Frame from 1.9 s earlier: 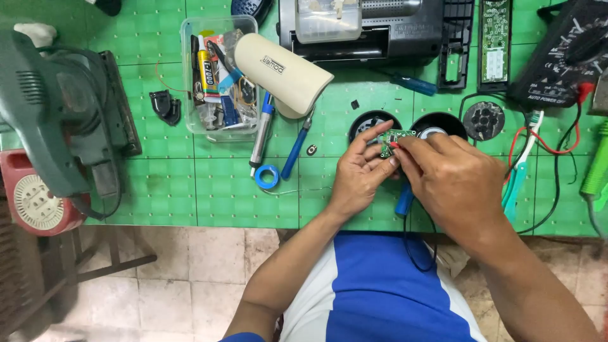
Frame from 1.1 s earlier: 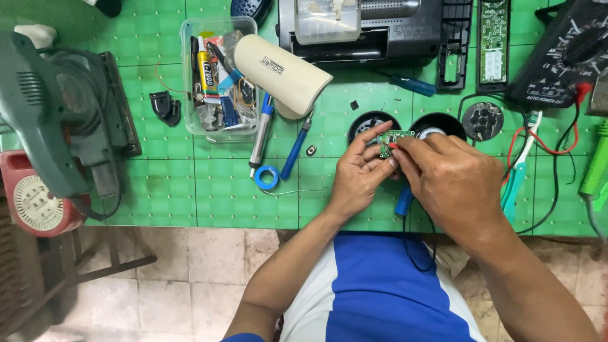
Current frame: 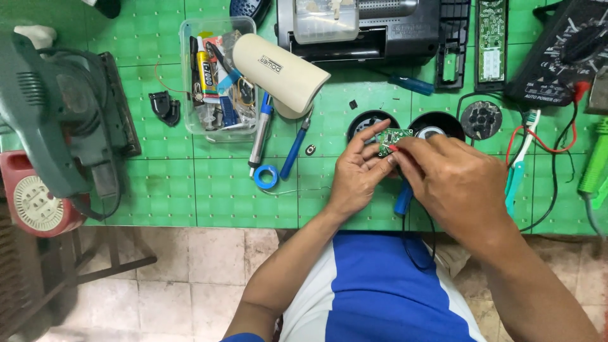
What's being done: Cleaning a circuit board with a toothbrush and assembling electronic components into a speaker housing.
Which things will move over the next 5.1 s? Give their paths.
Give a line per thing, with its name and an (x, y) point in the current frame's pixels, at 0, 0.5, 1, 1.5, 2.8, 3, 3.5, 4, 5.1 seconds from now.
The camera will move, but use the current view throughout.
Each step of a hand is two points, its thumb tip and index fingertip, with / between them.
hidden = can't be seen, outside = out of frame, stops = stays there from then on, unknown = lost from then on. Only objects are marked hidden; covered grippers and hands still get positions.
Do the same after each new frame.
red and black multimeter probes: (395, 149) (419, 180) (567, 133) (529, 121) (511, 120) (516, 120) (527, 122) stops
left hand: (397, 158)/(388, 121) (396, 157)/(386, 120) (380, 147)/(380, 120) (377, 148)/(374, 119) (382, 154)/(378, 122) stops
right hand: (399, 148)/(400, 148) (412, 189)/(431, 188) (551, 132)/(560, 131) (518, 130)/(538, 135) (490, 122)/(511, 117) (500, 119)/(508, 114) (564, 51)/(600, 48) (573, 56)/(598, 47) (569, 61)/(590, 49)

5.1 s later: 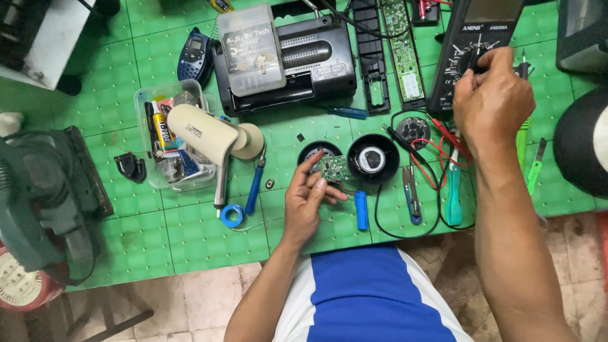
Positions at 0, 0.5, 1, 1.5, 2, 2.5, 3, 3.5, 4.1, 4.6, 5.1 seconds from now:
small green circuit board: (334, 168) (335, 168) (335, 167) (336, 167) (337, 167) (338, 168) (343, 162) (346, 163) (347, 164) (350, 165) (345, 164)
left hand: (324, 180)/(321, 153) (319, 177)/(325, 151) (318, 175)/(324, 149) (319, 175)/(325, 149) (320, 174)/(325, 149) (318, 179)/(315, 150) (340, 339)/(372, 325) outside (286, 209)/(284, 211) (276, 193)/(279, 184) (292, 160)/(293, 142)
right hand: (471, 76)/(483, 65) (381, 167)/(394, 146) (353, 180)/(350, 150) (361, 164)/(350, 144) (355, 162)/(347, 147) (353, 160)/(350, 153) (360, 158)/(358, 150) stops

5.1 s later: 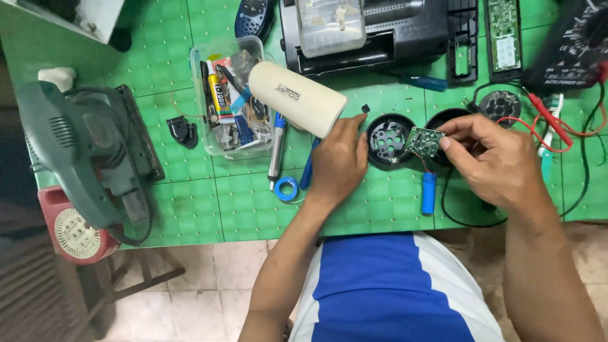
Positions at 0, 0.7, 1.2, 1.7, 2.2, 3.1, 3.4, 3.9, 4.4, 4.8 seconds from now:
left hand: (361, 135)/(364, 115) (365, 142)/(368, 124) (366, 139)/(366, 118) (365, 139)/(362, 117) (367, 143)/(369, 121) (403, 149)/(401, 135) (412, 146)/(411, 139) (414, 140)/(414, 137) (408, 141)/(408, 139) (408, 139)/(406, 138)
right hand: (447, 141)/(444, 131) (459, 145)/(456, 137) (458, 140)/(458, 132) (458, 141)/(457, 134) (458, 146)/(455, 138) (452, 136)/(444, 127) (453, 136)/(446, 128) (451, 136)/(445, 129) (592, 112)/(580, 104) (597, 164)/(596, 157)

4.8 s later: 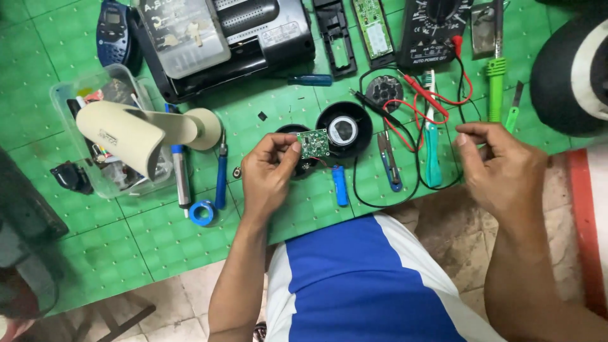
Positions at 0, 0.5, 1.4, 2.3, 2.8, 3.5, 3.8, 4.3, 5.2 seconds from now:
white and teal toothbrush: (431, 133) (443, 134) (448, 157) (351, 135) (347, 140) (360, 140) (360, 147) (363, 125) (340, 129)
right hand: (464, 134)/(463, 127) (444, 149)/(459, 142) (461, 176)/(455, 149) (386, 138)/(363, 129) (385, 139)/(357, 134) (384, 141)/(378, 128) (382, 152)/(375, 140) (384, 128)/(381, 123) (364, 127)/(357, 123)

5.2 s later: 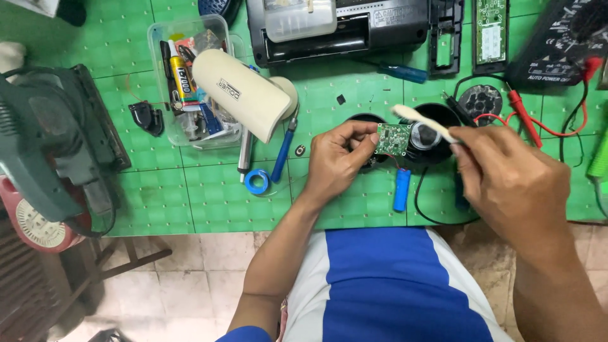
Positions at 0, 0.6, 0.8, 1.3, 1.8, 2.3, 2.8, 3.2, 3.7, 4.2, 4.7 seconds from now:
small green circuit board: (392, 140) (393, 139) (393, 141) (393, 140) (393, 140) (396, 142) (399, 146) (404, 161) (398, 179) (390, 167) (383, 146)
white and teal toothbrush: (448, 136) (467, 145) (479, 140) (468, 142) (473, 139) (477, 146) (468, 157) (482, 160) (476, 180) (536, 146) (582, 172)
left hand: (375, 137)/(379, 128) (377, 136)/(380, 129) (377, 137)/(379, 129) (376, 137)/(379, 129) (376, 138)/(379, 130) (379, 142)/(381, 134) (381, 145)/(385, 142) (383, 161)/(388, 157) (383, 188)/(384, 186) (370, 173)/(374, 169) (368, 153)/(368, 141)
right hand: (459, 138)/(453, 132) (472, 149)/(469, 141) (478, 149)/(476, 138) (471, 153)/(468, 141) (480, 146)/(476, 135) (484, 153)/(481, 140) (478, 162)/(472, 149) (491, 167)/(484, 152) (489, 185)/(478, 173) (538, 160)/(541, 138) (572, 175)/(585, 170)

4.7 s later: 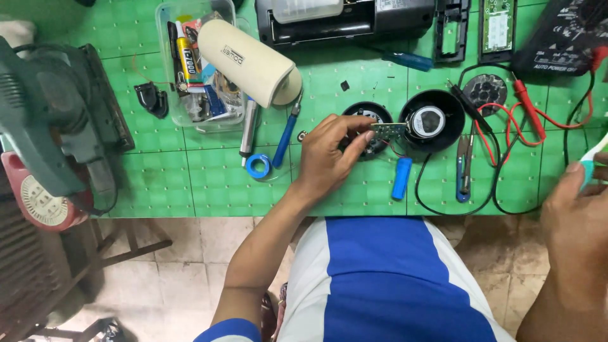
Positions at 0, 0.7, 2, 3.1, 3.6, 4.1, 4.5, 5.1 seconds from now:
small green circuit board: (388, 129) (386, 132) (383, 133) (386, 132) (387, 140) (390, 141) (391, 144) (400, 136)
white and teal toothbrush: (589, 161) (584, 134) (550, 150) stops
blue cylindrical battery: (401, 179) (401, 179) (401, 179) (390, 181) (381, 183) (375, 182) stops
round black perforated speaker cover: (367, 128) (367, 128) (367, 128) (367, 128) (367, 128) (367, 128) (372, 129) (355, 139)
left hand: (373, 136)/(373, 123) (371, 136)/(372, 125) (370, 139)/(366, 124) (382, 191)/(372, 191) (372, 190)/(365, 184) (374, 170)/(357, 136) (376, 154)/(374, 93) (363, 168)/(351, 101)
right hand: (578, 166)/(592, 161) (564, 154)/(582, 143) (398, 139)/(391, 130) (399, 128)/(402, 138) (400, 142)/(399, 143) (403, 144)/(401, 140) (403, 147)/(401, 142) (419, 169)/(427, 134)

